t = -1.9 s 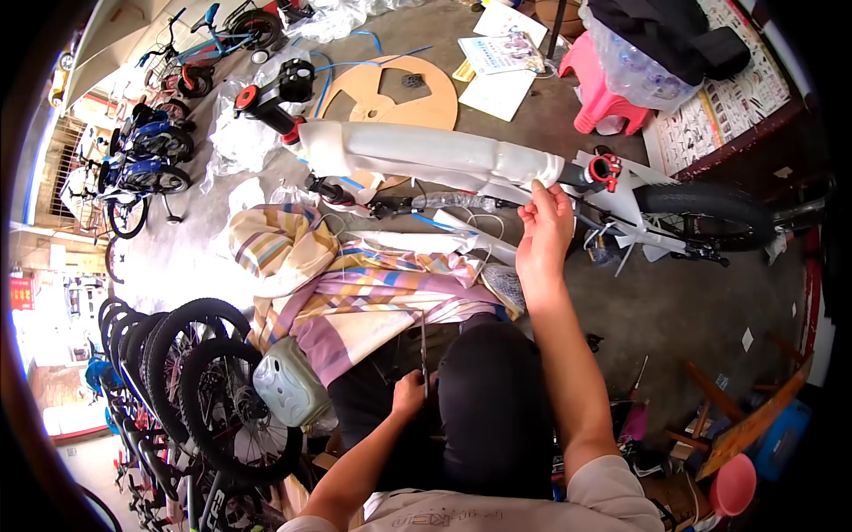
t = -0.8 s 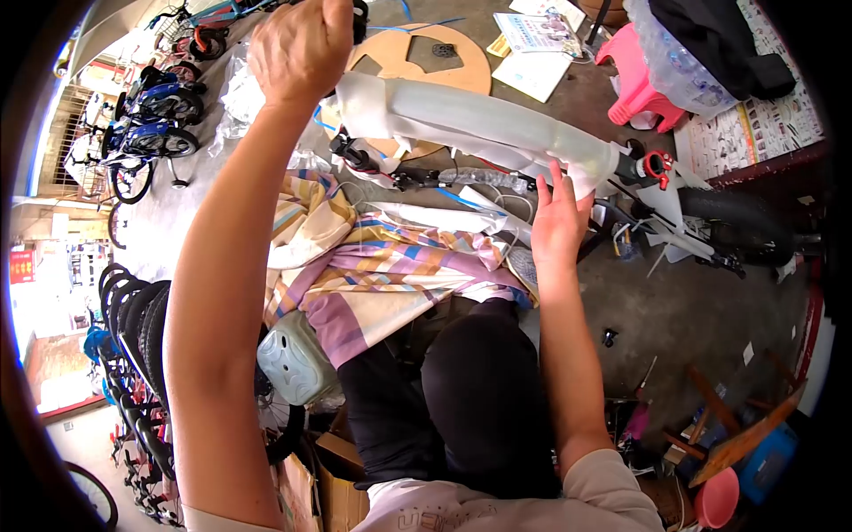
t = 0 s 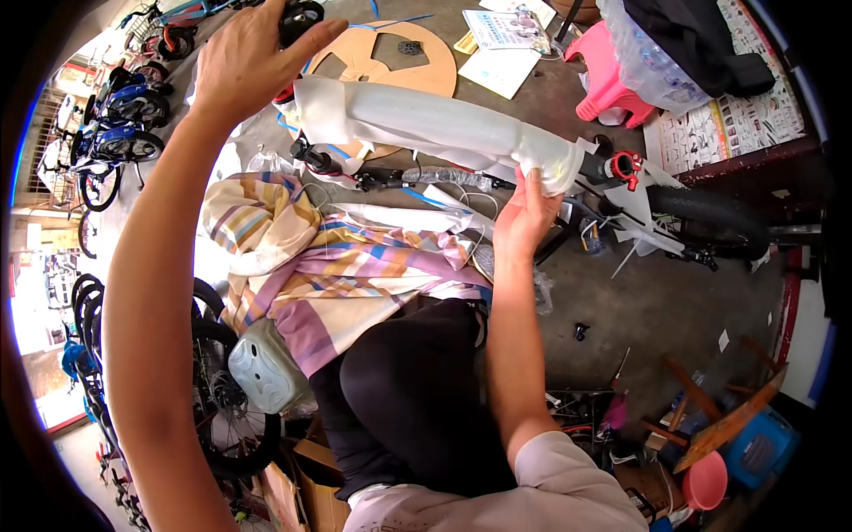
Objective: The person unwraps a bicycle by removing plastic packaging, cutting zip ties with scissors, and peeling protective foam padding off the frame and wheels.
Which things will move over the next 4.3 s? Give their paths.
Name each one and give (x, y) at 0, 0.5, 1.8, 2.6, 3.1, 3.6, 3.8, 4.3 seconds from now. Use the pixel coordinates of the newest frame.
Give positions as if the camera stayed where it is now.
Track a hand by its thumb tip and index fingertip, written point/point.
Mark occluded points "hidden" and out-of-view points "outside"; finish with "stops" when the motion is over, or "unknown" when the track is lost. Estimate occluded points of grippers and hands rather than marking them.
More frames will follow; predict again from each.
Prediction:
dark grey bicycle: (513, 160) (516, 160) (543, 155) (497, 148) (496, 155) (494, 155) (497, 158) (511, 156)
short white foam piece: (321, 109) (321, 109) (321, 109) (321, 109) (317, 112) (317, 116) (312, 131) (341, 68)
wide white foam sheet: hidden hidden hidden (401, 144) (401, 144) (401, 144) (399, 168) (396, 197)
left hand: (333, 26)/(291, 8) (337, 25)/(289, 8) (342, 22)/(287, 17) (342, 27)/(289, 29) (340, 24)/(288, 29) (342, 22)/(289, 28) stops
right hand: (535, 171)/(553, 158) (519, 167)/(535, 156) (480, 179)/(473, 178) (345, 158)/(370, 137) (320, 128)/(334, 128) (330, 118)/(323, 140) (319, 136)/(327, 147) (379, 255)/(384, 237)

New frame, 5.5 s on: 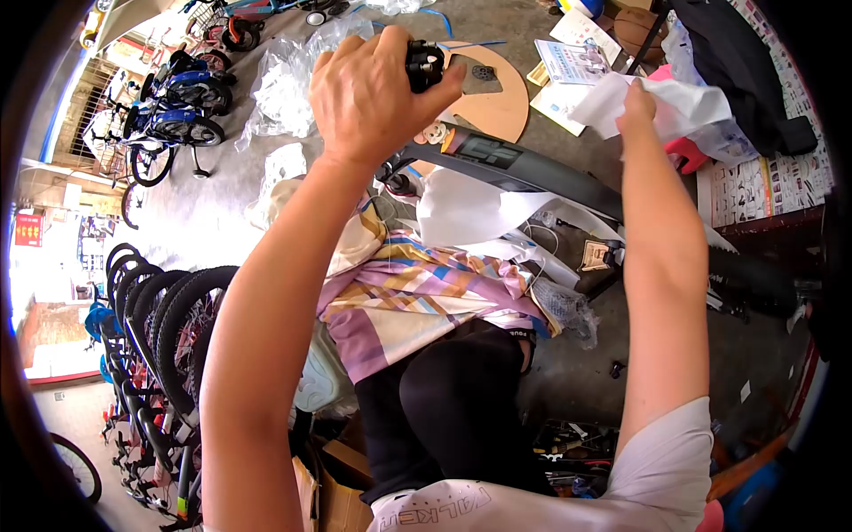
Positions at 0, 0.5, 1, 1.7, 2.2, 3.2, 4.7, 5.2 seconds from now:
dark grey bicycle: (559, 180) (598, 193) (615, 195) (586, 194) (585, 204) (556, 178) (616, 207) (616, 209)
wide white foam sheet: (473, 210) (473, 210) (473, 203) (501, 219) (495, 275) (541, 314) stops
left hand: (456, 71)/(404, 67) (458, 57)/(405, 49) (460, 68)/(421, 27) (552, 143)/(521, 154) (551, 137)/(520, 141) (383, 143)/(370, 129) (604, 154)/(575, 146) (600, 149)/(574, 150)
right hand: (631, 74)/(620, 84) (551, 236)/(562, 232) (559, 213)/(578, 211) (547, 203)/(541, 218) (493, 288)/(500, 275) (548, 133)/(560, 150) (675, 283)/(682, 278) (663, 271)/(670, 265)

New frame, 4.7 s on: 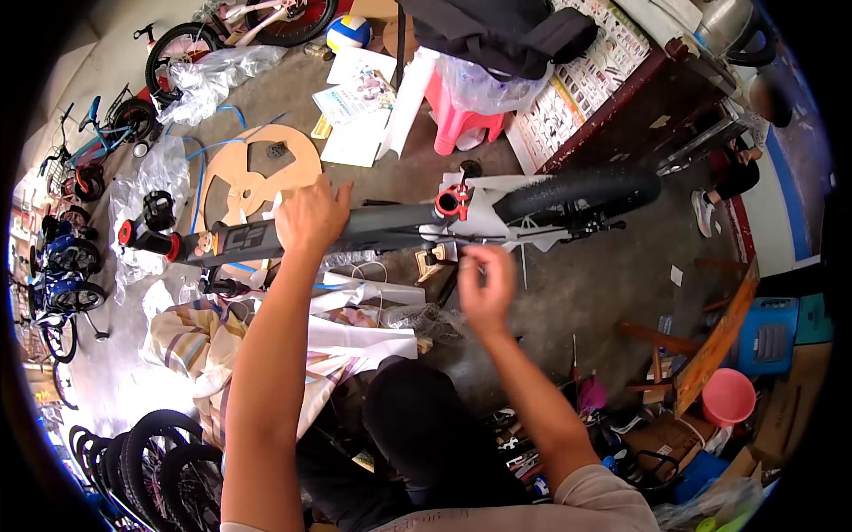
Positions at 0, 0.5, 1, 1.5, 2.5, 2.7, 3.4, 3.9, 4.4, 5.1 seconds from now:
left hand: (342, 187)/(319, 194) (336, 186)/(321, 198) (334, 186)/(321, 200) (333, 187)/(323, 203) (333, 188)/(323, 202) (333, 188)/(322, 200) (336, 185)/(326, 199) (336, 186)/(327, 203) (337, 185)/(325, 203) (375, 230)/(361, 205)
right hand: (465, 257)/(468, 250) (464, 249)/(470, 239) (446, 236)/(441, 238) (422, 233)/(415, 236) (399, 233)/(391, 238) (405, 231)/(396, 235) (396, 230)/(389, 235) (394, 230)/(386, 236) (396, 228)/(381, 236) (393, 231)/(376, 237)

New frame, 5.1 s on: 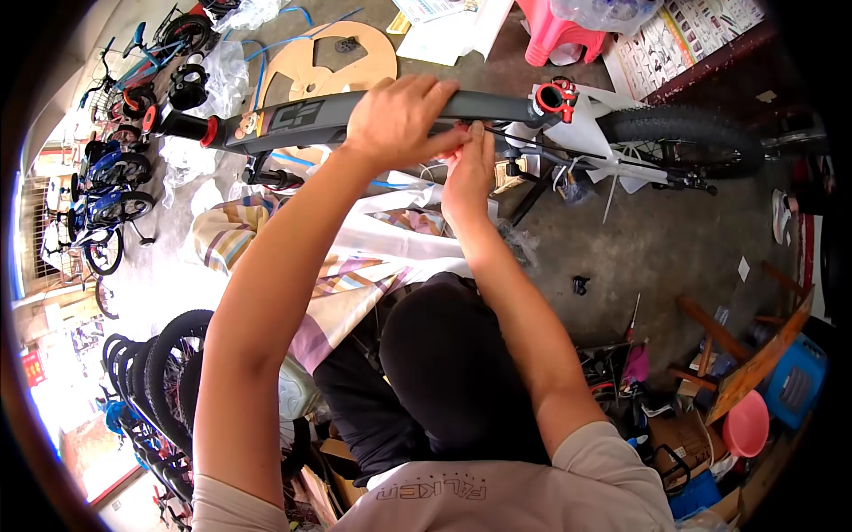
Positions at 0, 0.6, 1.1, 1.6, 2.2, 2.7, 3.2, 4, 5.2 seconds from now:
dark grey bicycle: (469, 106) (470, 108) (465, 107) (467, 107) (485, 109) stops
folded white foam strip: (583, 136) (583, 136) (583, 136) (583, 136) (583, 136) (578, 135) (595, 144) (594, 145) (622, 159)
right hand: (478, 123)/(456, 127) (484, 129)/(461, 137) (477, 130)/(480, 92) (481, 124)/(480, 90) (550, 195)/(566, 175) (647, 174)/(639, 165) (632, 179)/(631, 182) (638, 178)/(638, 171) (647, 192)/(628, 190)

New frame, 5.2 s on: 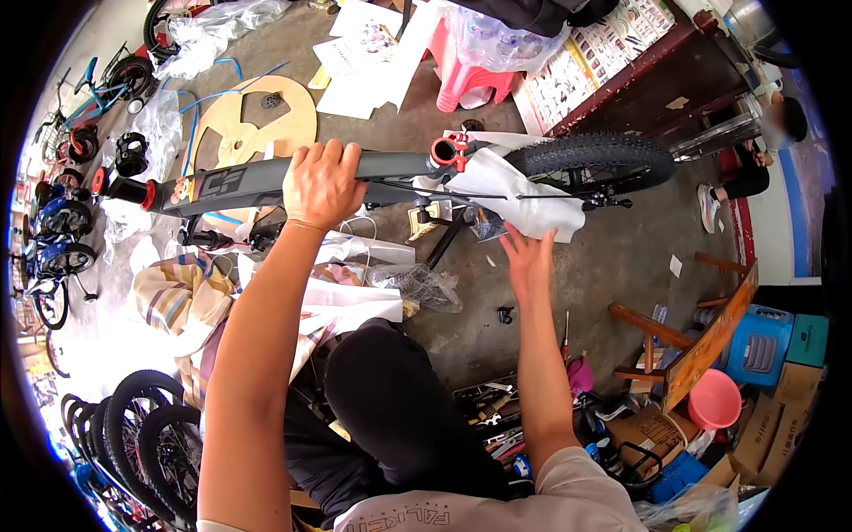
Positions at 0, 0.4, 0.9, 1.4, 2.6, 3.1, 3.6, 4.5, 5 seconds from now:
folded white foam strip: (519, 196) (505, 268) (550, 237) (536, 286) (455, 316) stops
narrow white foam strip: (495, 223) (495, 223) (495, 223) (495, 223) (495, 223) (508, 209) (527, 209) stops
right hand: (550, 220)/(532, 221) (486, 294)/(481, 295) (540, 259)/(550, 241) (522, 282)/(524, 285) (479, 256)/(483, 252) (537, 200)/(543, 203) (534, 205)/(534, 213) stops

